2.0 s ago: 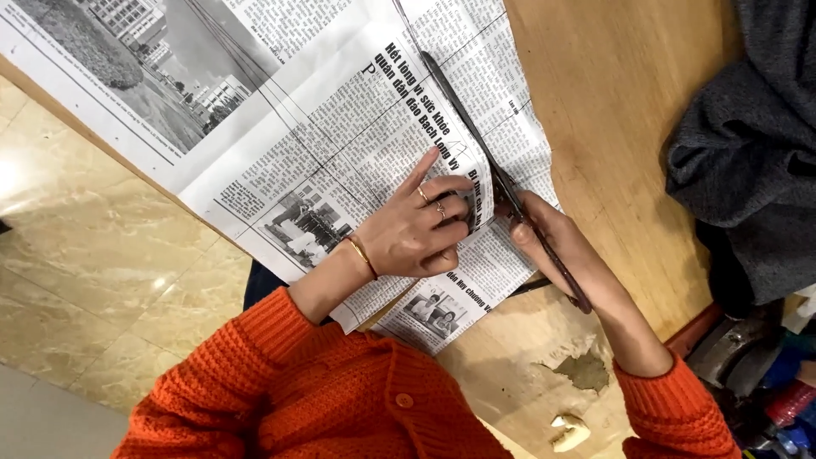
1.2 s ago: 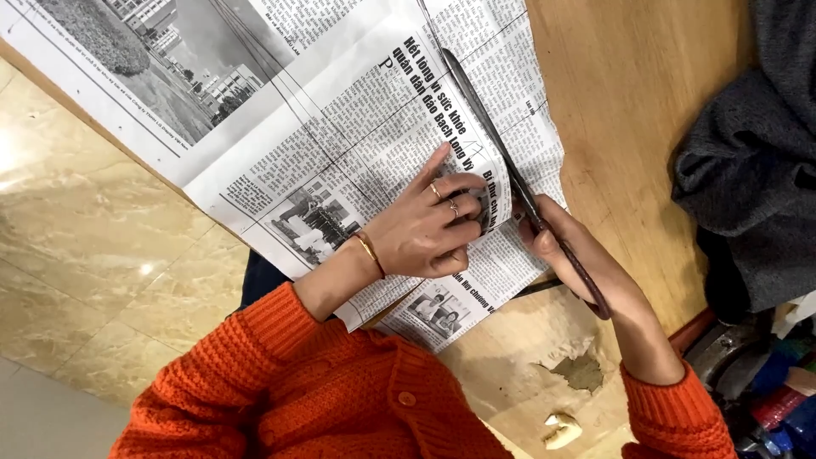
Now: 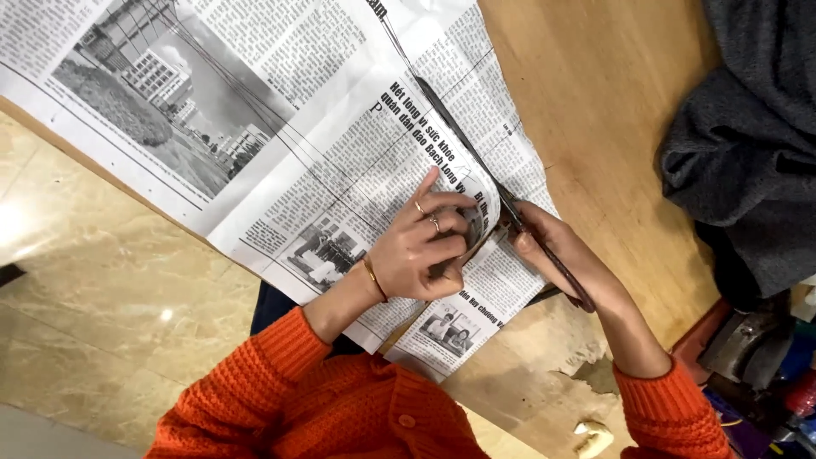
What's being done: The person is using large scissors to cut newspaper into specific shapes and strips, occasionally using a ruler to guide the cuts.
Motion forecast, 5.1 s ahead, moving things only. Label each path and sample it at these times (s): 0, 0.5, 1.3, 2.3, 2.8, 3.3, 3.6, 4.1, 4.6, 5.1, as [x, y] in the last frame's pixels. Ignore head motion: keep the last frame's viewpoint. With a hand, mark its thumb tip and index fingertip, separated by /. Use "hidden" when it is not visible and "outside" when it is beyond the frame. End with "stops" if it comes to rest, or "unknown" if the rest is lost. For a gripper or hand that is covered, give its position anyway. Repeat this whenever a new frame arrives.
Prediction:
large dark tailor's scissors: [502, 199] [491, 190] [477, 219] [450, 190] [427, 138] [403, 95] [395, 73] [356, 4] [363, 16] outside
large newspaper pattern sheet: [249, 134] [234, 125] [203, 72] [201, 45] [183, 28] [174, 22] [169, 17] [163, 12] outside outside
left hand: [462, 262]/[458, 260] [458, 276]/[455, 271] [455, 311]/[458, 288] [342, 68]/outside [333, 40]/outside [334, 31]/outside [330, 25]/outside [334, 33]/outside outside outside
right hand: [514, 229]/[497, 225] [490, 214]/[475, 217] [469, 234]/[455, 211] [441, 223]/[440, 202] [413, 171]/[415, 159] [384, 123]/[394, 128] [369, 95]/[383, 107] [322, 15]/[345, 54] [327, 15]/[357, 45] outside/[340, 33]

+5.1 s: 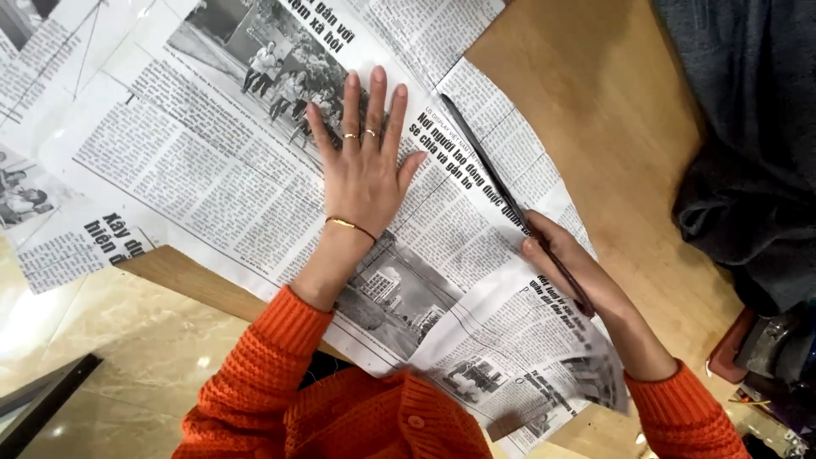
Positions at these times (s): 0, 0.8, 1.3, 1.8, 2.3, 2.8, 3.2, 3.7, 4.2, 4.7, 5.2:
large dark tailor's scissors: [518, 212] [501, 187] [496, 184] [496, 188] [480, 140] [477, 139] [463, 110] [450, 81] [457, 72] [446, 31] outside
large newspaper pattern sheet: [370, 229] [373, 223] [368, 223] [361, 211] [357, 193] [355, 198] [352, 190] [355, 188] [376, 196] stops
left hand: [433, 150]/[404, 85] [430, 148]/[394, 84] [428, 135]/[392, 72] outside [400, 10]/outside outside outside outside outside outside outside
right hand: [519, 239]/[500, 229] [503, 212]/[482, 206] [497, 214]/[480, 211] [500, 215]/[478, 218] [480, 166]/[456, 172] [479, 165]/[470, 180] [458, 128]/[449, 140] [440, 98]/[447, 121] [446, 83]/[447, 111] [433, 32]/[435, 91] [398, 10]/[411, 53]

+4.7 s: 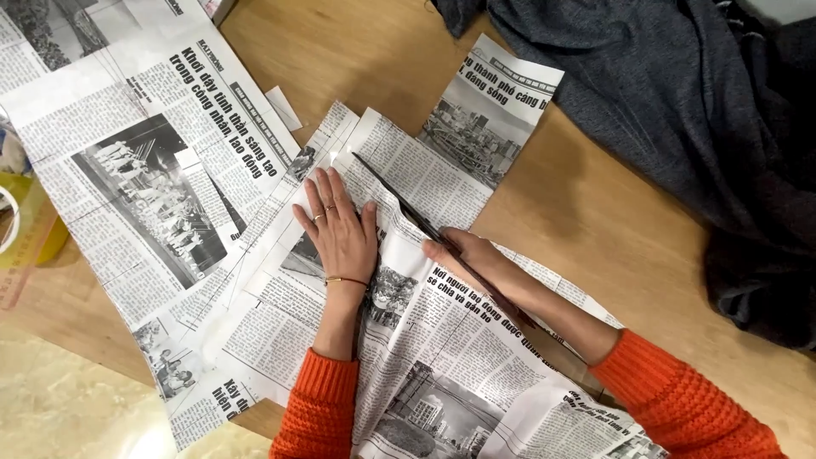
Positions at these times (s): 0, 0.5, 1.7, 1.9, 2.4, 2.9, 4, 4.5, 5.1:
large dark tailor's scissors: [431, 231] [408, 213] [390, 197] [388, 196] [417, 207] outside outside outside outside
large newspaper pattern sheet: [408, 338] [408, 336] [402, 337] [402, 339] [410, 380] [557, 458] [385, 358] [379, 336] [388, 316]
left hand: [374, 201]/[332, 170] [370, 199]/[324, 170] [369, 198]/[323, 170] [371, 200]/[324, 171] [341, 317]/[298, 284] outside/[436, 457] outside/[524, 430] outside/[533, 420] [512, 385]/[573, 403]
right hand: [419, 241]/[435, 261] [398, 230]/[417, 236] [382, 208]/[405, 235] [379, 208]/[403, 231] [411, 271]/[423, 247] outside outside outside outside

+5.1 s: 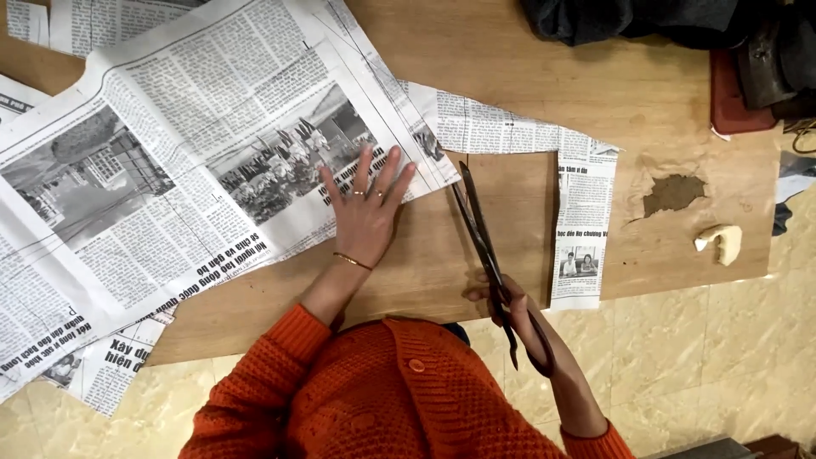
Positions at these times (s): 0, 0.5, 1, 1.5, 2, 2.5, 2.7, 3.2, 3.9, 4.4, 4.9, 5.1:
large dark tailor's scissors: [492, 270] [507, 269] [482, 303] [466, 306] [462, 305] [459, 300] [460, 299] [460, 297] [458, 291] [454, 266] [453, 261] [450, 247]
large newspaper pattern sheet: [172, 181] [308, 113] [259, 158] [199, 189] [203, 184] [204, 186] stops
left hand: [372, 187]/[414, 163] [399, 212]/[423, 182] [404, 247]/[429, 228] [412, 250]/[430, 233] stops
right hand: [523, 296]/[471, 274] [519, 296]/[496, 292] [503, 332]/[475, 313] [472, 328]/[456, 300] [464, 324]/[452, 301] [463, 317]/[447, 300] [460, 316]/[449, 300] [460, 314]/[446, 302] [454, 301]/[441, 292] [454, 278]/[436, 271] [455, 273]/[436, 268] [449, 259]/[435, 257]

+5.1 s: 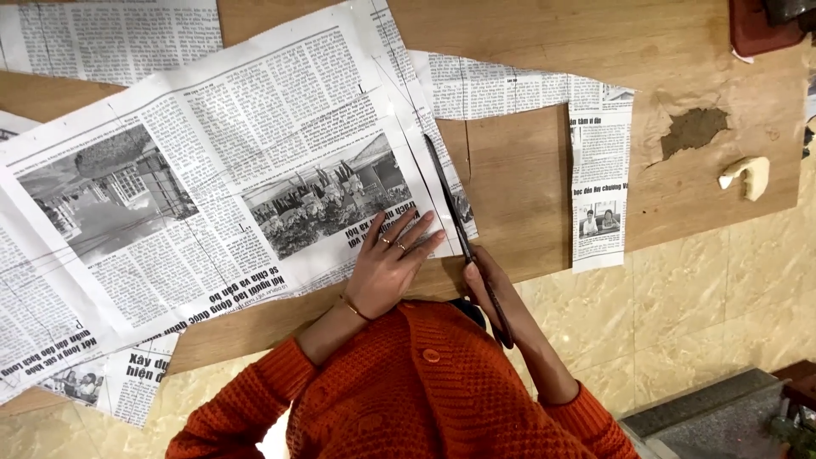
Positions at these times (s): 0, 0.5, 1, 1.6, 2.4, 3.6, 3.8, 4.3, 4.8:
large dark tailor's scissors: [465, 245] [460, 240] [458, 219] [451, 215] [445, 187] [430, 140] [429, 139] [423, 124] [421, 120]
right hand: [466, 259]/[449, 254] [463, 251]/[443, 252] [459, 228]/[452, 223] [444, 226]/[441, 222] [439, 192]/[436, 213] [422, 151]/[422, 167] [422, 143]/[420, 163] [414, 123]/[413, 145] [407, 118]/[412, 139]

